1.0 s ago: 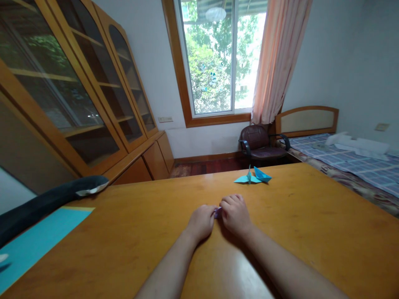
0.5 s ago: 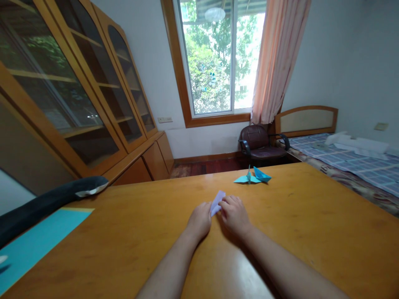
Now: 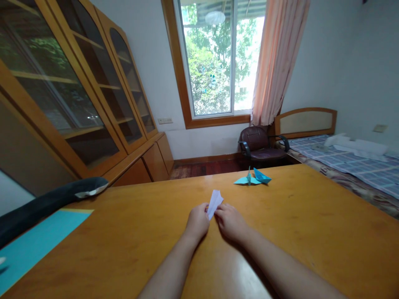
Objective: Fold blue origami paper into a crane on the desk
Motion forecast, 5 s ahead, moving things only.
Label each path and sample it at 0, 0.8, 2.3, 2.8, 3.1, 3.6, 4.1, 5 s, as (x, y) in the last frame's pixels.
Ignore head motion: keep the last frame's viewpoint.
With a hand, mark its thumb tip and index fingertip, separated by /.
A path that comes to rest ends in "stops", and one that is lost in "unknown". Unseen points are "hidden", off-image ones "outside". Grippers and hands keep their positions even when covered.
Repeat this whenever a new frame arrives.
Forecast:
purple paper airplane: (214, 203) (215, 206) (206, 197) (204, 197) (202, 201) (204, 201) (206, 204) (213, 207)
left hand: (208, 213)/(213, 209) (214, 217)/(214, 207) (217, 206)/(216, 207) (210, 201)/(210, 206) (202, 196)/(200, 199) (187, 193)/(187, 195) (214, 209)/(216, 200) (210, 208)/(211, 211)
right hand: (217, 216)/(215, 218) (216, 214)/(214, 203) (212, 212)/(215, 224) (211, 214)/(214, 224) (212, 218)/(214, 228) (216, 213)/(218, 222) (218, 212)/(220, 220) (222, 206)/(223, 214)

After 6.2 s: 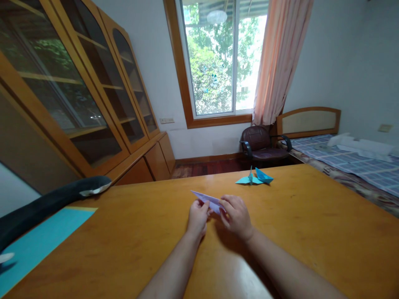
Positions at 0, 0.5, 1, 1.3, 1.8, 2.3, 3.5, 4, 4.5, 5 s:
purple paper airplane: (211, 203) (214, 202) (217, 202) (220, 203) (219, 207) (219, 209) (220, 208) (219, 208) (220, 207) (224, 207)
left hand: (212, 200)/(207, 200) (214, 205)/(211, 203) (216, 207)/(216, 206) (208, 202)/(207, 202) (213, 213)/(215, 213) (213, 212)/(215, 216) (208, 218)/(211, 222) (205, 222)/(206, 225) (207, 219)/(210, 222) (216, 220)/(218, 216)
right hand: (221, 209)/(217, 204) (218, 211)/(218, 214) (223, 206)/(225, 213) (228, 205)/(227, 212) (224, 212)/(224, 217) (225, 210)/(219, 207) (221, 213)/(221, 218) (223, 213)/(222, 218) (222, 214)/(222, 219) (222, 223)/(216, 211)

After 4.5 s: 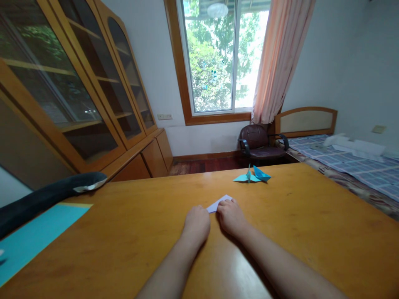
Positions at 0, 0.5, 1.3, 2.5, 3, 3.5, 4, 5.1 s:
left hand: (204, 216)/(207, 219) (213, 217)/(215, 213) (213, 211)/(213, 216) (210, 216)/(213, 212) (212, 215)/(213, 217) (211, 214)/(212, 215) (212, 214)/(212, 216) (214, 211)/(215, 215)
right hand: (220, 211)/(219, 216) (219, 219)/(214, 208) unknown

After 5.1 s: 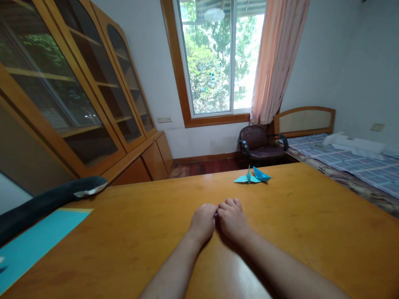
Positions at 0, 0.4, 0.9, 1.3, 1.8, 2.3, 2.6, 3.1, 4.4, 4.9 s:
right hand: (218, 213)/(219, 218) (218, 215)/(218, 219) (223, 212)/(223, 217) (224, 208)/(224, 212) (219, 212)/(218, 216) (219, 212)/(219, 216) (219, 212)/(220, 217) (219, 213)/(220, 218) (219, 213)/(220, 217) (222, 211)/(222, 215)

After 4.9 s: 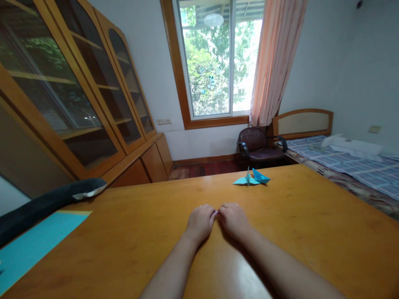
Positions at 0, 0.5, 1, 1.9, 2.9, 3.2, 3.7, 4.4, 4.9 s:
purple paper airplane: (217, 213) (237, 209) (245, 210) (244, 211) (244, 209) (241, 206) (223, 191) (232, 197) (217, 194)
left hand: (214, 213)/(214, 217) (213, 213)/(214, 218) (213, 213)/(213, 218) (216, 216)/(215, 221) (216, 216)/(215, 221) (216, 214)/(217, 218) (209, 202)/(209, 205) (219, 209)/(218, 212) (218, 214)/(218, 218)
right hand: (221, 213)/(222, 217) (222, 213)/(223, 217) (222, 214)/(223, 218) (220, 216)/(221, 221) (221, 216)/(222, 221) (218, 213)/(218, 217) (222, 211)/(216, 210) (217, 210)/(213, 212) (219, 209)/(217, 214)

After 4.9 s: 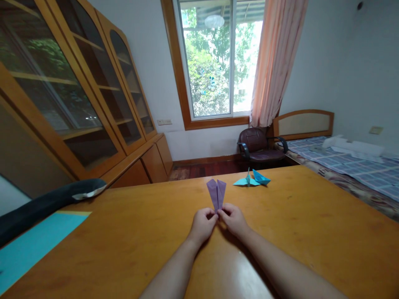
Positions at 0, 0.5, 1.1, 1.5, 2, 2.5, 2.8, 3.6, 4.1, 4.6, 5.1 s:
purple paper airplane: (217, 195) (210, 195) (227, 188) (229, 191) (227, 189) (234, 183) stops
left hand: (218, 215)/(218, 219) (217, 216)/(218, 221) (216, 215)/(217, 220) (216, 216)/(217, 220) (216, 216)/(217, 220) (217, 216)/(218, 221) (216, 216)/(218, 220) (216, 217)/(218, 221) (214, 215)/(216, 217) (215, 217)/(214, 212) (215, 219)/(213, 208)
right hand: (219, 211)/(217, 216) (220, 210)/(221, 213) (236, 198)/(236, 201) (240, 201)/(237, 202) (237, 201)/(233, 203) (240, 199)/(233, 191) (240, 202)/(237, 189) (238, 204)/(239, 191) (226, 206)/(223, 191) (220, 217)/(219, 202) (219, 218)/(219, 206)

